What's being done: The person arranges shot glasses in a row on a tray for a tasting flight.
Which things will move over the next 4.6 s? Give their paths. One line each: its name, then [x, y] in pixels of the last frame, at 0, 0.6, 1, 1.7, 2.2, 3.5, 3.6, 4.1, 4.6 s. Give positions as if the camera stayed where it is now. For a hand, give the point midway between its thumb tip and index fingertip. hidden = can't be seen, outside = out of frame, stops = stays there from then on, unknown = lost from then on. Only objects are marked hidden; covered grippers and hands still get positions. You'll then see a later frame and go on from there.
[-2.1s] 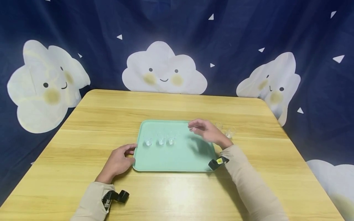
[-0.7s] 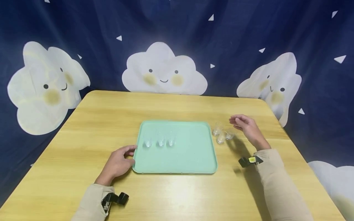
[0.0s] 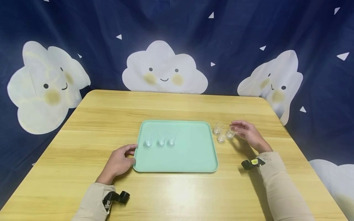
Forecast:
clear shot glass: [232, 133] [232, 133] [232, 133] [233, 131] [234, 129] [233, 123] [233, 123] [228, 122] [220, 124]
right hand: [233, 126] [229, 130] [230, 130] [231, 129] [233, 126] [232, 119] [232, 119] [226, 119] [218, 121]

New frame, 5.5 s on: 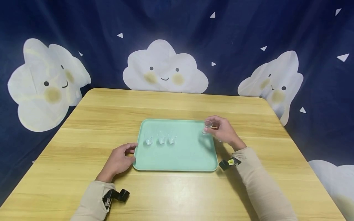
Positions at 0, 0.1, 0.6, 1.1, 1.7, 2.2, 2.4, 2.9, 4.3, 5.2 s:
clear shot glass: [207, 128] [206, 128] [199, 130] [193, 133] [187, 135] [184, 137] stops
right hand: [204, 126] [203, 126] [196, 128] [190, 131] [184, 134] [181, 136] [180, 136] [179, 137] [192, 123] [226, 118]

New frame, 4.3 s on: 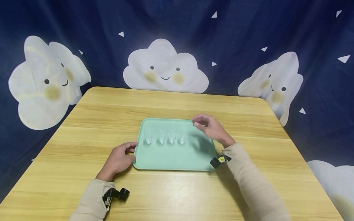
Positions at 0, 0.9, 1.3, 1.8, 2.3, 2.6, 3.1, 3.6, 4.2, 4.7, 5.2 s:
clear shot glass: [223, 135] [223, 135] [223, 135] [223, 136] [223, 136] [224, 136] [222, 135] [217, 135] [209, 135] [203, 136] [198, 136]
right hand: [193, 123] [227, 118] [230, 125] [223, 134] [221, 135] [222, 134] [220, 134] [215, 134] [207, 134] [200, 135] [196, 135]

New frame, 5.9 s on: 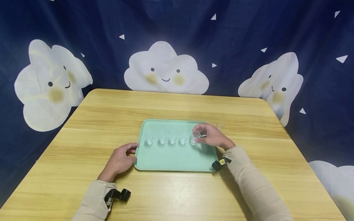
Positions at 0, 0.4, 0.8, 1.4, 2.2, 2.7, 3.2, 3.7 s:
right hand: [193, 137] [192, 137] [193, 135] [210, 119] [221, 121] [217, 126] stops

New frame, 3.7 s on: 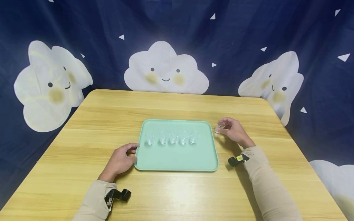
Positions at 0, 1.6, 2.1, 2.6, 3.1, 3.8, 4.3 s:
clear shot glass: [220, 128] hidden [208, 135] [205, 137] stops

